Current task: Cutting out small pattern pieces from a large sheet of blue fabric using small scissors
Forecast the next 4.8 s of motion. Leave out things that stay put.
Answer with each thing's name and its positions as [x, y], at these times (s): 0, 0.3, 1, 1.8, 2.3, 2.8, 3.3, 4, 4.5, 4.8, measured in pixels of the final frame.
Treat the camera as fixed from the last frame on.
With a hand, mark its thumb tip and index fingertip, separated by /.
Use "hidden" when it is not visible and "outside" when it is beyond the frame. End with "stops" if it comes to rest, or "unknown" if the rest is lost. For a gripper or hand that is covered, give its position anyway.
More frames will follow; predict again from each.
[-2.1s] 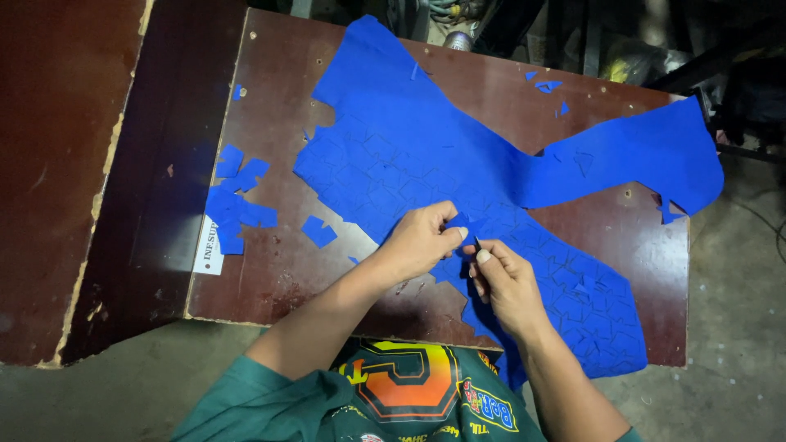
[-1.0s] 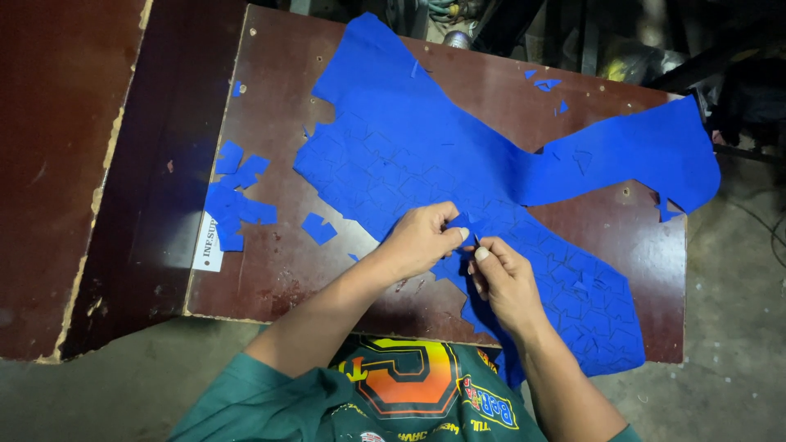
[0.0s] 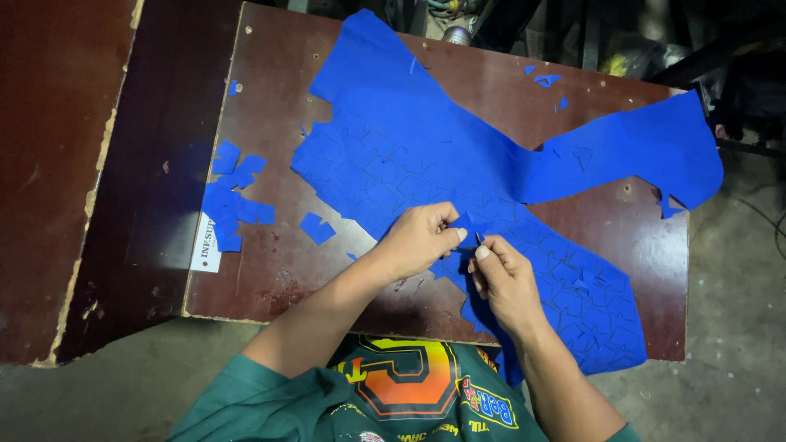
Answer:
small red-handled scissors: [480, 249] [481, 250] [497, 244] [482, 256] [479, 264] stops
left hand: [456, 236]/[459, 236] [458, 238]/[461, 239] [460, 246]/[464, 240] [448, 238]/[447, 237] [454, 230]/[460, 224] [452, 227]/[464, 219] [452, 229]/[465, 219] [454, 231]/[465, 221] [454, 225]/[461, 218] [455, 228]/[457, 220]
right hand: [481, 252]/[468, 255] [481, 250]/[469, 260] [481, 249]/[477, 238] [483, 258]/[467, 240] [479, 250]/[460, 243] [473, 248]/[454, 249] stops

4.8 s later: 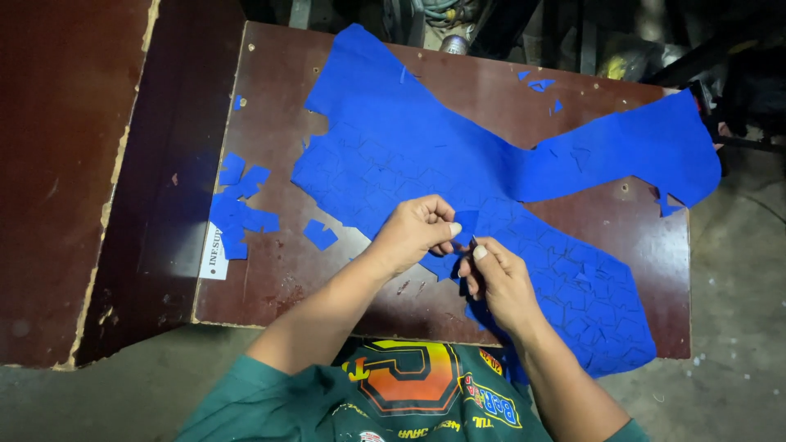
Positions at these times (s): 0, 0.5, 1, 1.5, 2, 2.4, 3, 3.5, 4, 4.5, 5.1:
small red-handled scissors: [475, 262] [476, 263] [476, 263] [476, 261] [475, 259] [475, 258] [474, 259] [478, 261] [480, 262] [490, 253] [485, 269]
left hand: [454, 231]/[456, 223] [455, 234]/[457, 228] [456, 235]/[457, 232] [457, 235]/[459, 237] [457, 236]/[460, 236] [459, 235]/[461, 238] [458, 235]/[460, 239] [457, 235]/[460, 238] [449, 220]/[452, 219] [458, 236]/[461, 234] [454, 219]/[452, 214]
right hand: [474, 247]/[454, 252] [477, 248]/[457, 248] [477, 248]/[456, 246] [474, 247]/[456, 254] [474, 243]/[455, 253] [476, 244]/[457, 250] [474, 246]/[456, 252] [478, 251]/[462, 249] [482, 247]/[470, 242] [462, 255]/[467, 256] [493, 249]/[479, 238]

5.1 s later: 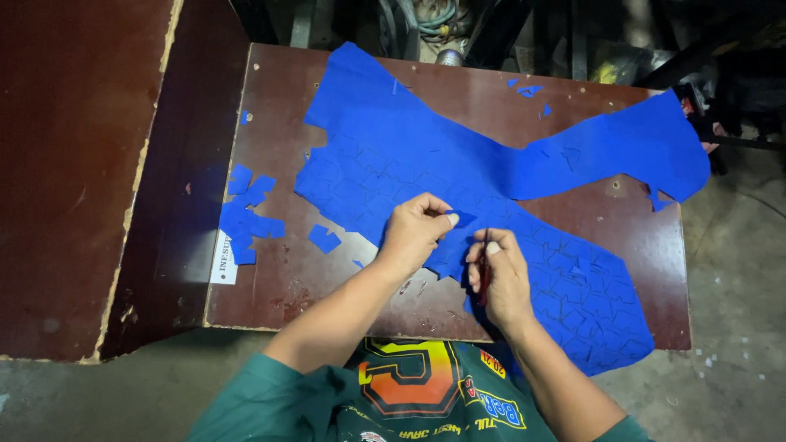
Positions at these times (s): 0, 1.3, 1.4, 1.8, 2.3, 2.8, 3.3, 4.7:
small red-handled scissors: [484, 265] [473, 252] [473, 252] [474, 251] [472, 252] [472, 250] [491, 261] [486, 261]
left hand: [452, 218]/[450, 213] [463, 232]/[464, 230] [463, 233]/[464, 231] [464, 231]/[463, 230] [462, 230]/[462, 230] [462, 234]/[462, 233] [456, 232]/[459, 227] [458, 227]/[458, 228]
right hand: [490, 245]/[476, 235] [476, 240]/[459, 246] [478, 241]/[461, 248] [477, 240]/[460, 243] [475, 240]/[458, 241] [475, 239]/[459, 243] [502, 230]/[483, 227] [487, 239]/[471, 232]

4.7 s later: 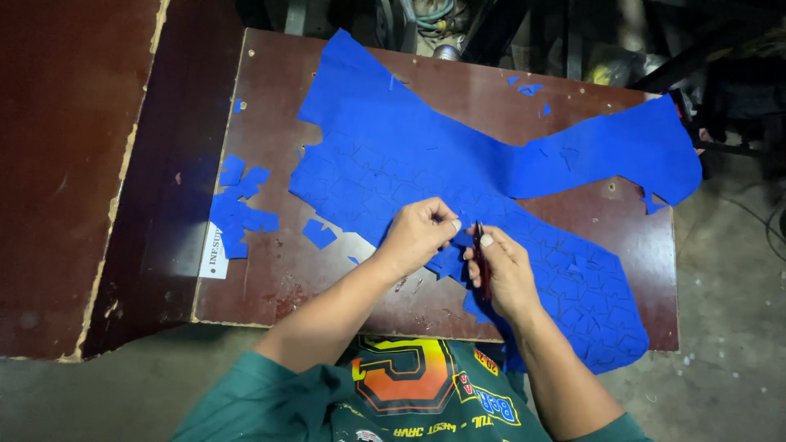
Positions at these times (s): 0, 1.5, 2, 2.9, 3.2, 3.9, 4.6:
small red-handled scissors: [481, 260] [484, 259] [492, 245] [504, 263] stops
left hand: [454, 226]/[455, 226] [453, 228]/[455, 229] [455, 237]/[460, 230] [455, 237]/[465, 227] [456, 242]/[467, 225] stops
right hand: [483, 238]/[467, 231] [489, 236]/[469, 232] [463, 251]/[470, 235] [521, 241]/[489, 222] stops

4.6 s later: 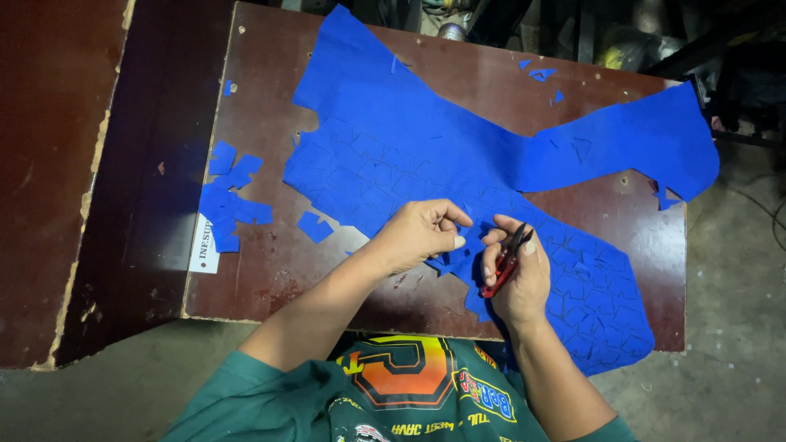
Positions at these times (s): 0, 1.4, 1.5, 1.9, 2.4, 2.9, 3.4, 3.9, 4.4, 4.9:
small red-handled scissors: [507, 260] [505, 245] [504, 243] [486, 258] [481, 254] [478, 246] [475, 240] stops
left hand: [459, 242]/[470, 225] [462, 238]/[469, 229] [460, 237]/[467, 232] [453, 214]/[455, 210] [458, 212]/[459, 209] stops
right hand: [530, 238]/[499, 219] [477, 247]/[484, 223] [481, 244]/[484, 222] [494, 238]/[479, 220] [486, 237]/[468, 229] [484, 230]/[466, 229] [480, 224]/[459, 225] stops

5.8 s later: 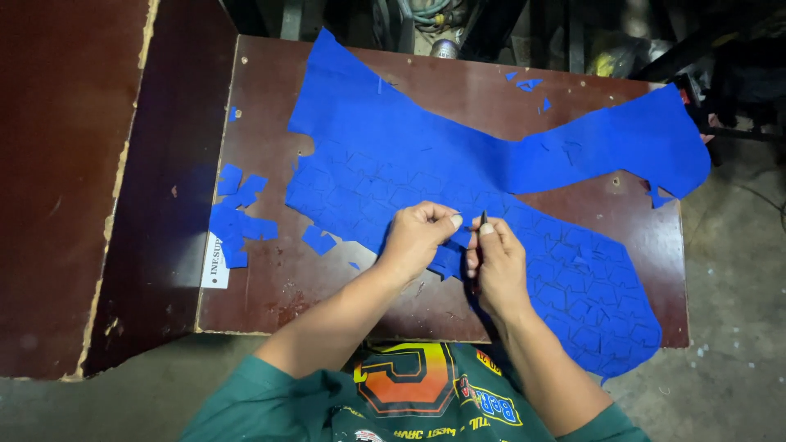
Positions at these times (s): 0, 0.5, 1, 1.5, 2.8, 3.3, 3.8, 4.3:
large blue fabric sheet: [456, 166] [458, 176] [458, 176] [458, 176] [466, 155] [473, 154] [482, 155] [533, 166]
small red-handled scissors: [480, 246] [485, 255] [482, 254] [489, 255] [539, 234] stops
small blue fabric piece: [462, 228] [422, 219] hidden hidden hidden hidden hidden hidden
small notched blue fabric piece: [318, 239] [318, 239] [318, 239] [294, 233] [261, 241] stops
left hand: [456, 220]/[456, 222] [414, 213]/[418, 207] [241, 207]/[246, 193] [279, 221]/[266, 201] [417, 253]/[416, 210] [448, 241]/[441, 240] [460, 254]/[445, 250] [515, 291]/[525, 294]
right hand: [486, 225]/[471, 226] [491, 226]/[472, 219] [486, 226]/[470, 217] [496, 228]/[478, 211] [524, 242]/[543, 212] stops

